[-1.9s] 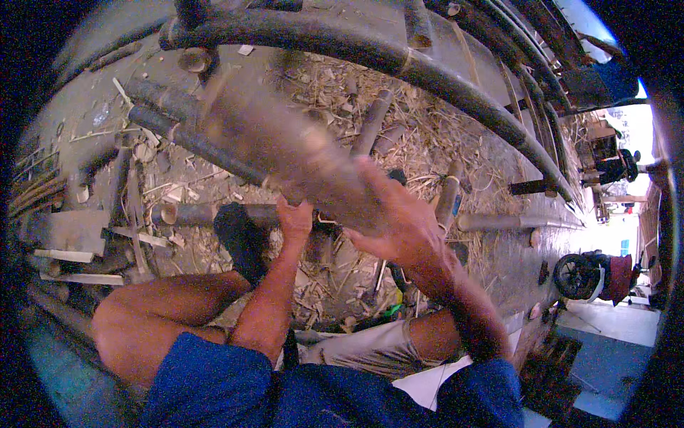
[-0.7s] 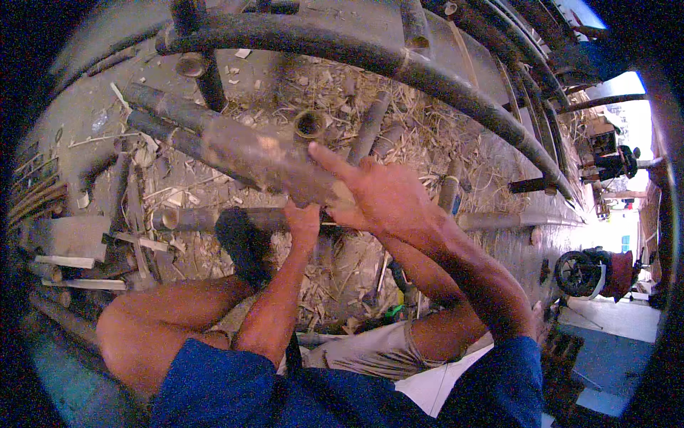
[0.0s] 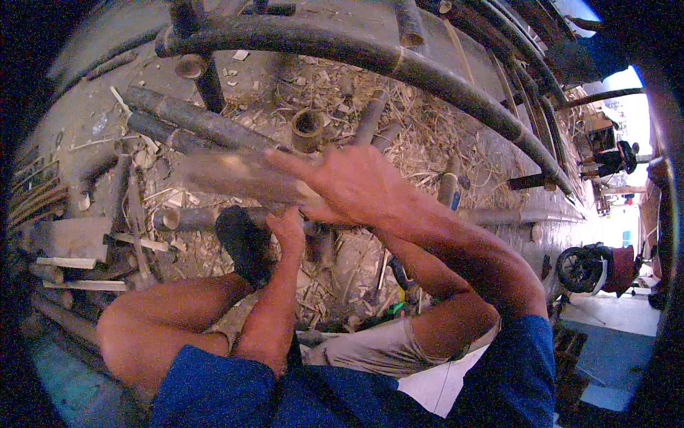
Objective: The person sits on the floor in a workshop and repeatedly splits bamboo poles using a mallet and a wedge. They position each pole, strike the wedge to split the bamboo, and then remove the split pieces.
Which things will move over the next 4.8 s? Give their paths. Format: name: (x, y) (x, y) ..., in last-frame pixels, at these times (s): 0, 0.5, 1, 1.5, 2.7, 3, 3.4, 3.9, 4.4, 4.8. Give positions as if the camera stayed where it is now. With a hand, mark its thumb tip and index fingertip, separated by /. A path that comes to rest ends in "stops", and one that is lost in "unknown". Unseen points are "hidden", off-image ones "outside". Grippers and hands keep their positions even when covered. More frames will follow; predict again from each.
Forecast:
wooden mallet: (248, 180) (288, 157) (479, 234) (492, 244) (295, 126) (234, 193) (294, 160) (443, 212) (408, 169) (409, 172)
wooden-handled chisel: (284, 198) (298, 205) (388, 221) (384, 226) (268, 203) (270, 218) (340, 227) (355, 195) (396, 199) (387, 223)
left hand: (290, 200)/(278, 193) (320, 212)/(302, 205) (395, 233)/(384, 214) (384, 237)/(377, 222) (288, 200)/(286, 199) (288, 211)/(277, 202) (358, 231)/(349, 214) (354, 210)/(346, 185) (397, 214)/(393, 181) (314, 234)/(300, 203)
right hand: (308, 211)/(272, 148) (357, 224)/(348, 159) (463, 283)/(486, 275) (449, 276)/(463, 267) (343, 240)/(363, 162) (301, 230)/(266, 173) (358, 233)/(352, 175) (445, 231)/(446, 222) (400, 215)/(389, 204) (387, 208)/(385, 208)

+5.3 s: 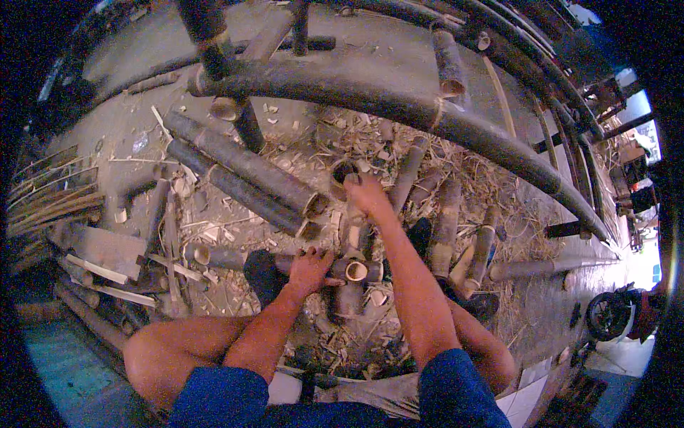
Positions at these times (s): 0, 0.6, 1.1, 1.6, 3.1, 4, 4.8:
wooden-handled chisel: (354, 184) (392, 291) (342, 317) (377, 294) (345, 315) (384, 288) (348, 310)
left hand: (337, 285)/(329, 253) (342, 284)/(331, 254) (349, 288)/(341, 249) (366, 282)/(340, 251) (339, 284)/(337, 258) (363, 276)/(336, 255) (337, 284)/(331, 253)
right hand: (343, 181)/(355, 171) (388, 280)/(391, 272) (343, 296)/(346, 295) (366, 304)/(368, 299) (333, 295)/(337, 293) (375, 296)/(379, 297) (337, 292)/(338, 293)

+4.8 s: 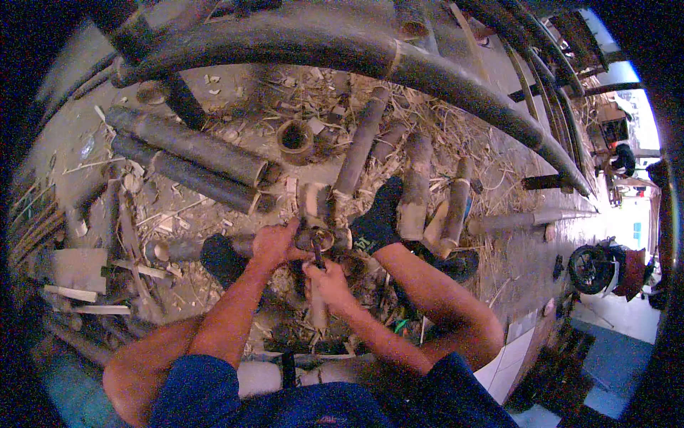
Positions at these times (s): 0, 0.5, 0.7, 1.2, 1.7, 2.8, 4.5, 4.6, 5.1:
wooden-handled chisel: (318, 284) (320, 290) (343, 292) (379, 173) (275, 187) (268, 207) (354, 187) (331, 181) (259, 238)
left hand: (304, 256)/(293, 223) (312, 255)/(294, 219) (317, 255)/(298, 215) (361, 167)/(357, 184) (279, 202)/(301, 197) (296, 224)/(295, 220) (342, 190)/(340, 200) (314, 195)/(323, 207) (287, 245)/(291, 235)
right hand: (303, 266)/(305, 266) (321, 256)/(313, 264) (337, 271)/(339, 263) (402, 162)/(379, 165) (262, 188)/(273, 178) (262, 219)/(270, 216) (348, 174)/(349, 176) (316, 175)/(319, 176) (252, 262)/(257, 244)

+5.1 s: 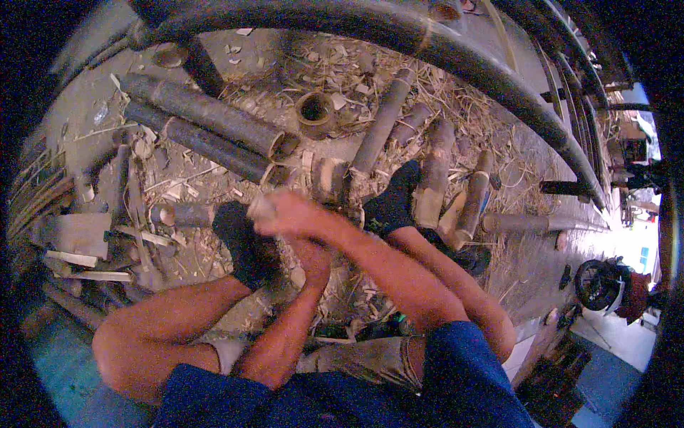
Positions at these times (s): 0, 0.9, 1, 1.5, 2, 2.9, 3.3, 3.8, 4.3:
wooden-handled chisel: (269, 211) (398, 211) (399, 216) (278, 178) (373, 164) (258, 211) (432, 197) (349, 266) (332, 271)
bamboo pole with cut holes: (244, 216) (244, 216) (244, 216) (244, 216) (244, 216) (244, 216) (244, 216) (257, 217) (259, 219)
left hand: (298, 220)/(302, 211) (385, 220)/(381, 219) (385, 214)/(381, 214) (297, 201)/(303, 197) (360, 176)/(358, 185) (304, 214)/(303, 204) (419, 196)/(403, 199) (322, 223)/(314, 195) (337, 231)/(310, 195)
right hand: (259, 234)/(267, 216) (401, 195)/(397, 198) (399, 197)/(396, 200) (262, 201)/(270, 190) (363, 156)/(364, 164) (242, 227)/(247, 206) (426, 206)/(455, 174) (342, 256)/(350, 244) (322, 251)/(330, 243)

